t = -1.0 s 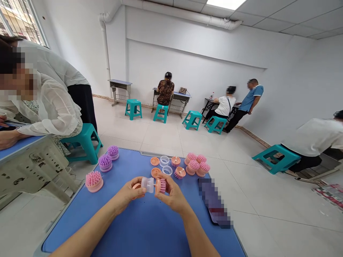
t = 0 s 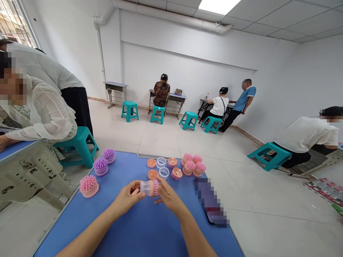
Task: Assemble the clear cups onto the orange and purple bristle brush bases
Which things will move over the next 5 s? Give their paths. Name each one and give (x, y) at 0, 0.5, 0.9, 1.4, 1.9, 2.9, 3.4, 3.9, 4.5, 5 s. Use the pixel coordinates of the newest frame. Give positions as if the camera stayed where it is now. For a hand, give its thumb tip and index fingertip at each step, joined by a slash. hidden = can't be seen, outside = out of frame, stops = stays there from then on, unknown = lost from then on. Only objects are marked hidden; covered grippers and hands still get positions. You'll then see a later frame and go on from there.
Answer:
pink bristle brush head with orange base: (154, 188) (154, 188) (155, 189) (147, 194) (148, 194) (147, 194) (146, 194) (145, 198) (151, 192) (150, 194)
clear plastic cup: (146, 188) (146, 188) (146, 188) (137, 193) (138, 193) (137, 192) (136, 194) (137, 197) (141, 191) (141, 193)
left hand: (147, 193)/(147, 186) (146, 193)/(148, 186) (147, 193)/(146, 180) (133, 175)/(140, 184) (135, 176)/(141, 184) (137, 178)/(144, 186) (136, 177)/(143, 186) (136, 179)/(143, 188) (140, 184)/(146, 188) (140, 182)/(139, 202)
right hand: (155, 186)/(152, 178) (154, 189)/(151, 179) (151, 191)/(149, 183) (144, 203)/(142, 186) (145, 204)/(143, 187) (145, 203)/(143, 187) (145, 204)/(142, 188) (144, 205)/(140, 191) (149, 200)/(147, 184) (148, 202)/(146, 186)

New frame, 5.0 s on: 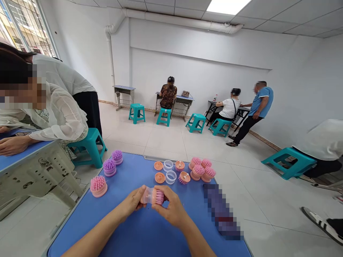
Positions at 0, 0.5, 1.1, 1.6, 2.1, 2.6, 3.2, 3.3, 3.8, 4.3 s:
pink bristle brush head with orange base: (158, 197) (158, 196) (163, 195) (161, 193) (161, 194) (162, 195) (162, 195) (161, 195) (146, 174) (133, 157)
clear plastic cup: (148, 196) (149, 195) (155, 195) (153, 193) (153, 194) (154, 195) (155, 195) (155, 195) (142, 180) (132, 162)
orange round cap: hidden hidden (149, 195) (147, 192) (148, 193) (148, 194) (149, 195) (149, 195) (140, 183) hidden
left hand: (147, 184)/(146, 205) (149, 187)/(148, 198) (153, 206)/(154, 187) (152, 201)/(152, 184) (151, 203)/(153, 185) (151, 204)/(153, 185) (152, 204)/(154, 187) (152, 204)/(154, 187) (145, 183)/(145, 179) (136, 161)/(131, 160)
right hand: (155, 206)/(153, 188) (155, 204)/(153, 188) (161, 185)/(156, 193) (157, 193)/(157, 190) (157, 194)/(156, 190) (159, 189)/(157, 193) (158, 191)/(156, 194) (158, 190)/(156, 194) (158, 194)/(157, 184) (161, 193)/(157, 191)

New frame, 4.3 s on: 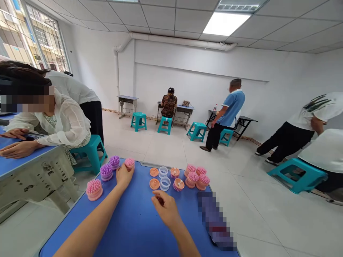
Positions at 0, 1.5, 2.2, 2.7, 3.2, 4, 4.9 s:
pink bristle brush head with orange base: (178, 185) (176, 180) (163, 183) (161, 190) (157, 194) (156, 196) (159, 198)
clear plastic cup: (165, 183) (162, 181) (147, 184) (146, 186) (147, 193) (147, 195) (149, 197)
left hand: (133, 167)/(129, 166) (166, 186)/(163, 174) (150, 186)/(148, 173) (150, 194)/(148, 181) (152, 201)/(154, 188) (151, 190)/(152, 196) (155, 205)/(158, 193)
right hand: (153, 198)/(150, 195) (171, 185)/(178, 173) (158, 191)/(165, 179) (159, 198)/(161, 181) (156, 203)/(154, 187) (155, 206)/(153, 189) (155, 195)/(155, 197)

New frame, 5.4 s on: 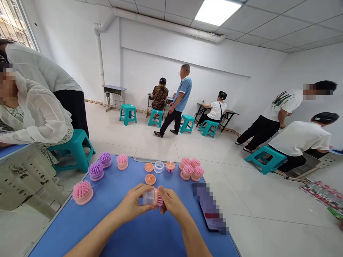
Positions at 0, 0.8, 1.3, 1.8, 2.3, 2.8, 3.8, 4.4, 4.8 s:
pink bristle brush head with orange base: (159, 198) (157, 198) (158, 196) (158, 195) (170, 183) (168, 186) (164, 188) stops
clear plastic cup: (149, 197) (149, 197) (149, 196) (150, 197) (163, 177) (158, 187) (154, 189) stops
orange round cap: (151, 179) (151, 179) (151, 179) (151, 179) (150, 180) (148, 188) stops
left hand: (153, 206)/(157, 189) (151, 205)/(155, 189) (152, 204)/(155, 188) (153, 206)/(157, 188) (152, 187)/(149, 176) (147, 195)/(150, 181) (151, 199)/(152, 184) (154, 199)/(153, 181) (153, 197)/(152, 181)
right hand: (160, 185)/(153, 200) (157, 185)/(151, 199) (162, 183)/(154, 192) (154, 199)/(152, 190) (173, 179)/(170, 175) (162, 190)/(162, 180) (160, 196)/(159, 182) stops

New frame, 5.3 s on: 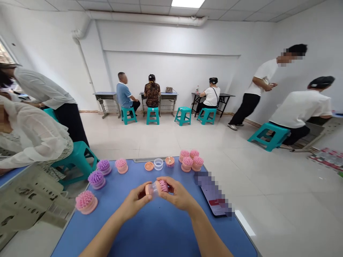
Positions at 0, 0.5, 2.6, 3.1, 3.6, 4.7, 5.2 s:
pink bristle brush head with orange base: (162, 186) (163, 187) (167, 185) (165, 184) (163, 186) (135, 168) (133, 167)
clear plastic cup: (153, 188) (154, 191) (157, 187) (156, 186) (156, 189) (134, 174) (134, 172)
orange round cap: (148, 190) (149, 193) (149, 188) (149, 187) (149, 190) (139, 180) (135, 175)
left hand: (153, 195)/(155, 185) (151, 186)/(154, 194) (151, 192)/(148, 181) (151, 192)/(148, 180) (151, 197)/(150, 182) (138, 174)/(136, 172) (138, 176)/(132, 173)
right hand: (160, 194)/(156, 181) (156, 196)/(154, 181) (158, 182)/(155, 182) (157, 183)/(156, 178) (157, 186)/(157, 185) (150, 197)/(148, 191) (162, 181)/(159, 180)

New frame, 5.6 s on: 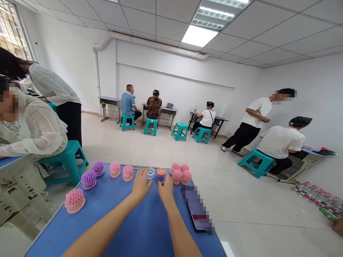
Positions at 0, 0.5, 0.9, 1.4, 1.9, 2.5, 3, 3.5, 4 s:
pink bristle brush head with orange base: (161, 173) (160, 172) (158, 177) (151, 190) (149, 191) (152, 189) (152, 188) (149, 192) (148, 194)
clear plastic cup: (151, 173) (151, 176) (151, 180) (142, 196) (137, 194) (137, 191) (138, 192) (139, 194) (139, 196)
left hand: (149, 181)/(150, 171) (156, 175)/(155, 168) (149, 187)/(154, 176) (144, 204)/(142, 183) (142, 197)/(138, 190) (136, 187)/(139, 186) (138, 193)/(138, 187) (140, 195)/(139, 188) (141, 194)/(142, 191)
right hand: (161, 182)/(163, 172) (160, 176)/(162, 166) (157, 181)/(157, 174) (147, 195)/(151, 182) (146, 194)/(150, 185) (149, 193)/(152, 182) (150, 192)/(151, 182) (145, 197)/(147, 186) (144, 201)/(145, 188)

